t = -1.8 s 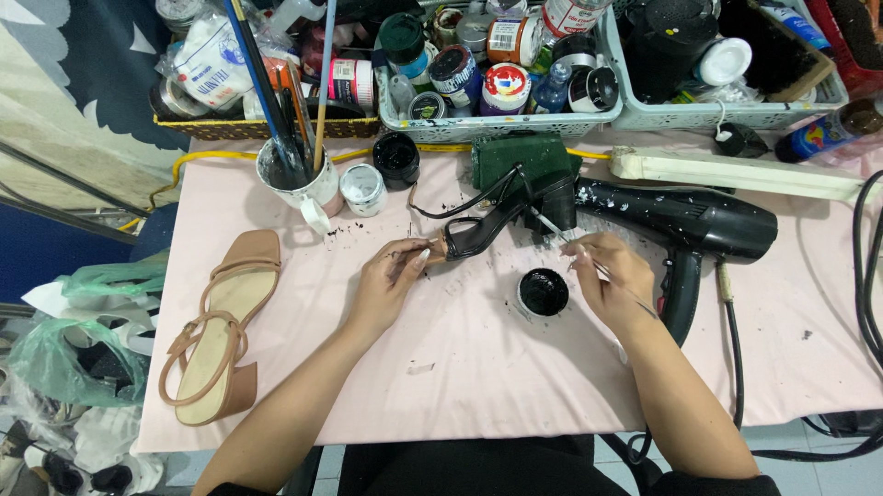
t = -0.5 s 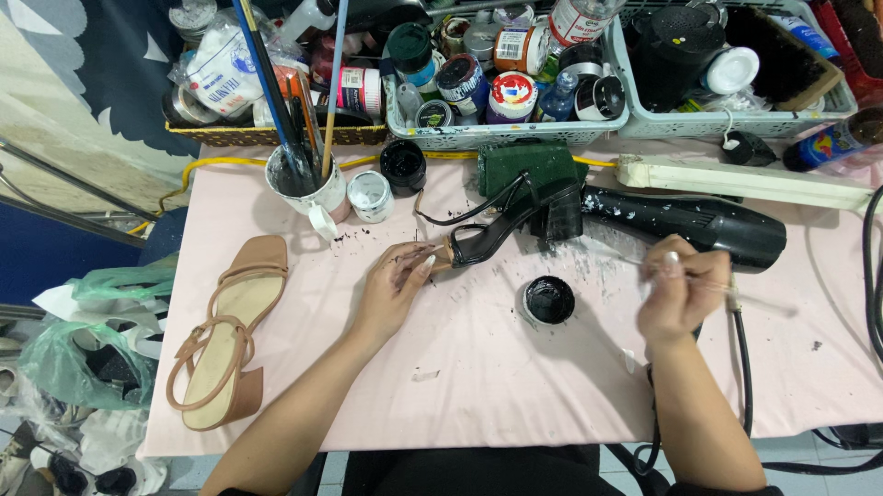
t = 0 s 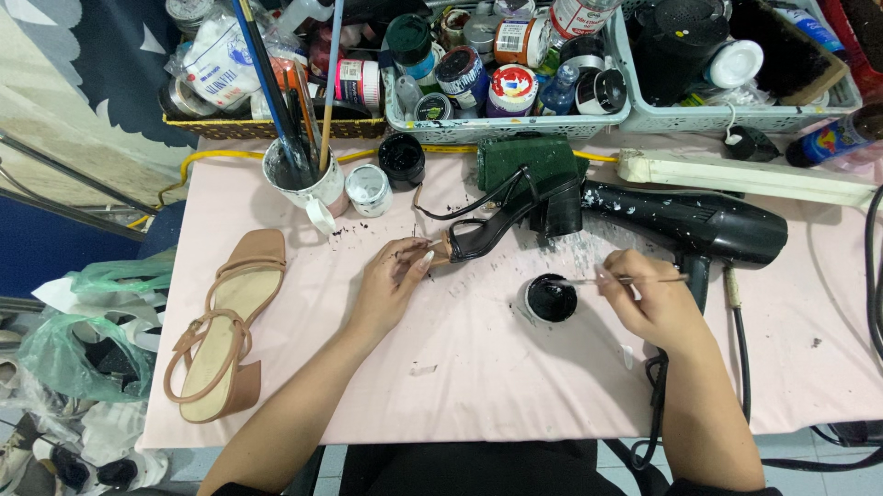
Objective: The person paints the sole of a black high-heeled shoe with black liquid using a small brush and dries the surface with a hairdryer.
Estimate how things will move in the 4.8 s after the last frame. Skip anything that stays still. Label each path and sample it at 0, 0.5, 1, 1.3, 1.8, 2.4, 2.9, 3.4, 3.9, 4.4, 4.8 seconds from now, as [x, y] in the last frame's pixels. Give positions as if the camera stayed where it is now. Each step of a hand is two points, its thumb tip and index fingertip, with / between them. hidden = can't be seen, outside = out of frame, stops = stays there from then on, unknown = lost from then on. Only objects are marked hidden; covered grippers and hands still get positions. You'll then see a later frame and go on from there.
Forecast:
small thin paintbrush: [617, 281] [607, 287] [614, 286] [631, 278] [667, 260] [626, 249] [589, 264] [647, 252] [557, 265] [575, 261] [574, 267]
left hand: [426, 259]/[424, 246] [425, 259]/[423, 247] [425, 270]/[428, 247] [419, 250]/[425, 235] [430, 199]/[430, 197] [421, 212]/[423, 207] [419, 225]/[425, 219] [412, 227]/[418, 229] [411, 226]/[417, 226] stops
right hand: [599, 276]/[609, 278] [594, 285]/[608, 286] [597, 283]/[608, 285] [616, 266]/[627, 276] [667, 247]/[664, 245] [617, 241]/[629, 243] [580, 257]/[592, 258] [648, 244]/[658, 252] [549, 260]/[559, 264] [563, 250]/[575, 260] [564, 255]/[577, 265]

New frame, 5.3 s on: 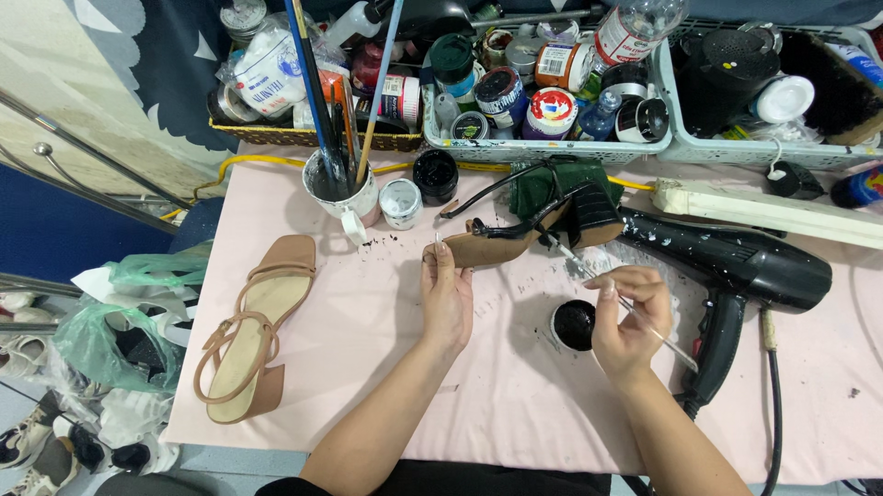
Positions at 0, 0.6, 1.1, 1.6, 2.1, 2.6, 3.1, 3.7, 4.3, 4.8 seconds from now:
right hand: [606, 283]/[618, 297] [592, 290]/[600, 300] [591, 289]/[599, 296] [591, 289]/[599, 292] [597, 285]/[602, 287] [597, 283]/[601, 286] [599, 284]/[604, 285] [605, 282]/[609, 284] [601, 280]/[604, 283] [599, 278]/[603, 279]

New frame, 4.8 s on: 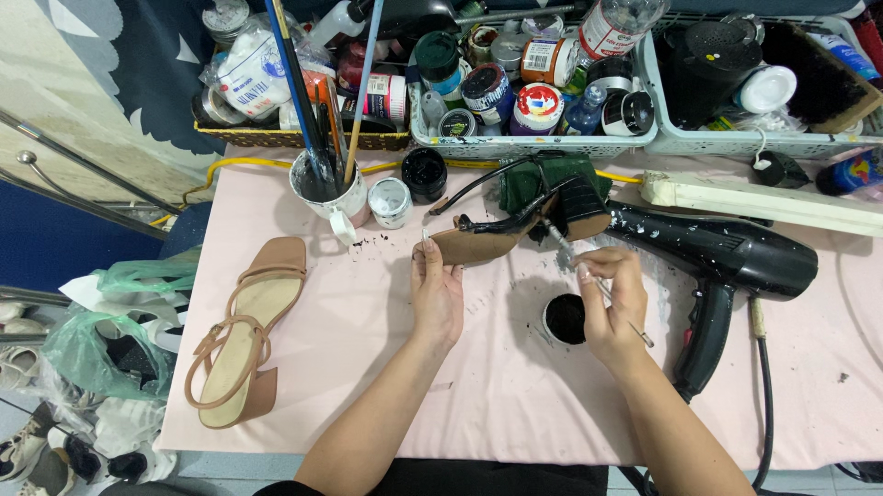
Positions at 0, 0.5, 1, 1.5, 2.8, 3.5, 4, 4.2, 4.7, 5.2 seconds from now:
small thin paintbrush: [597, 281] [601, 291] [593, 312] [602, 329] [533, 320] [597, 280] [567, 291] [566, 291] [566, 293] [544, 310]
right hand: [589, 272]/[593, 273] [587, 279]/[590, 280] [573, 294]/[580, 298] [581, 308]/[592, 314] [520, 310]/[524, 310] [582, 267]/[594, 275] [541, 267]/[557, 274] [539, 268]/[555, 275] [535, 266]/[549, 275] [520, 286]/[532, 294]

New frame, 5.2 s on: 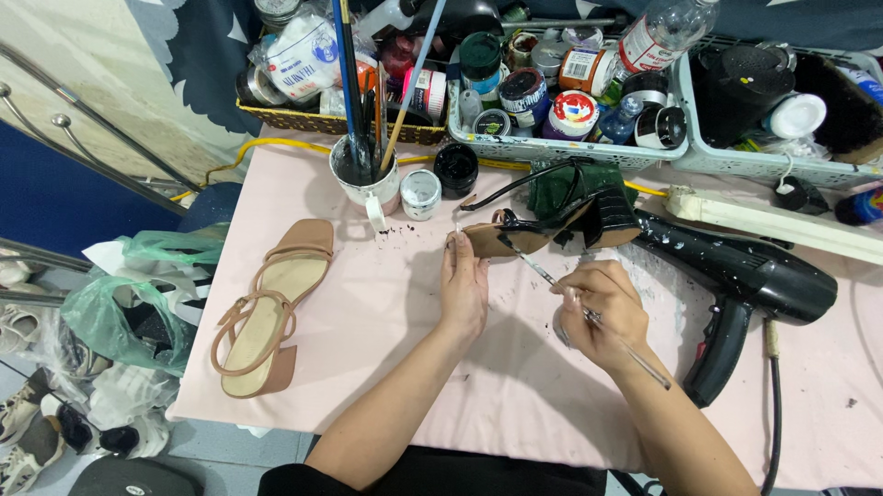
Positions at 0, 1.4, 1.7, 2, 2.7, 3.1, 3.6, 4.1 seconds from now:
small thin paintbrush: [584, 310] [578, 316] [575, 321] [553, 313] [583, 323] [584, 316] [580, 319] [592, 310]
right hand: [560, 285]/[573, 293] [557, 289]/[556, 292] [554, 290]/[568, 298] [546, 293]/[563, 309] [570, 294]/[578, 308] [572, 291]/[586, 310] [565, 292]/[581, 310] [586, 288]/[594, 305]

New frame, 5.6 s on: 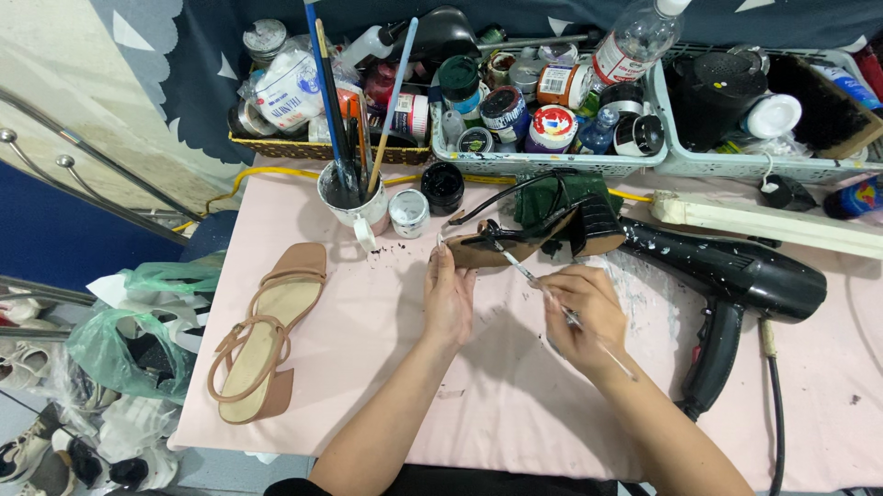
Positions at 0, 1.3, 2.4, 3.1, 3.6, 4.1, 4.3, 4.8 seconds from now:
small thin paintbrush: [561, 307] [612, 279] [640, 275] [618, 280] [619, 283] [618, 281] [628, 281] [628, 278]
right hand: [552, 290]/[563, 298] [601, 267]/[610, 272] [630, 253]/[636, 264] [605, 265]/[618, 275] [606, 268]/[615, 274] [604, 267]/[615, 276] [616, 264]/[623, 273] [616, 261]/[624, 268]

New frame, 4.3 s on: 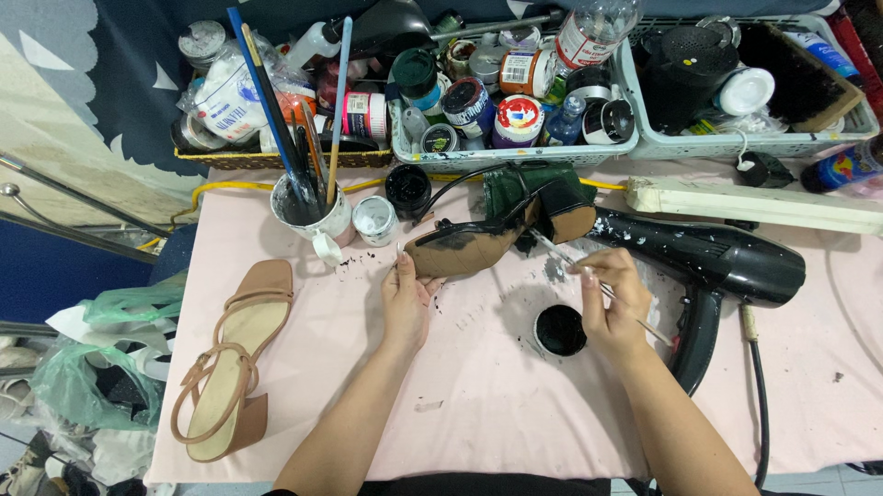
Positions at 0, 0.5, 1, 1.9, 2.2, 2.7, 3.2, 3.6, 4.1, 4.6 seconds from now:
black-painted high-heeled sandal: [502, 236] [502, 235] [502, 237] [504, 237] [505, 236] [500, 235] [473, 229] [463, 230] [462, 231] [473, 242]
small thin paintbrush: [599, 285] [598, 284] [595, 284] [584, 277] [592, 290] [698, 274] [590, 298] [582, 306] [610, 313] [582, 323]
left hand: [400, 253]/[427, 248] [402, 254]/[428, 249] [402, 255]/[429, 249] [405, 257]/[434, 253] [406, 258]/[434, 254] [403, 259]/[427, 252] [365, 261]/[386, 255] [354, 261]/[380, 252] [359, 264]/[383, 257] [382, 276]/[402, 270]
right hand: [586, 268]/[593, 277] [586, 264]/[594, 271] [582, 262]/[593, 271] [573, 262]/[578, 267] [574, 261]/[582, 272] [692, 256]/[697, 264] [588, 296]/[589, 276] [587, 297]/[578, 270] [609, 295]/[600, 271] [674, 313]/[704, 301]

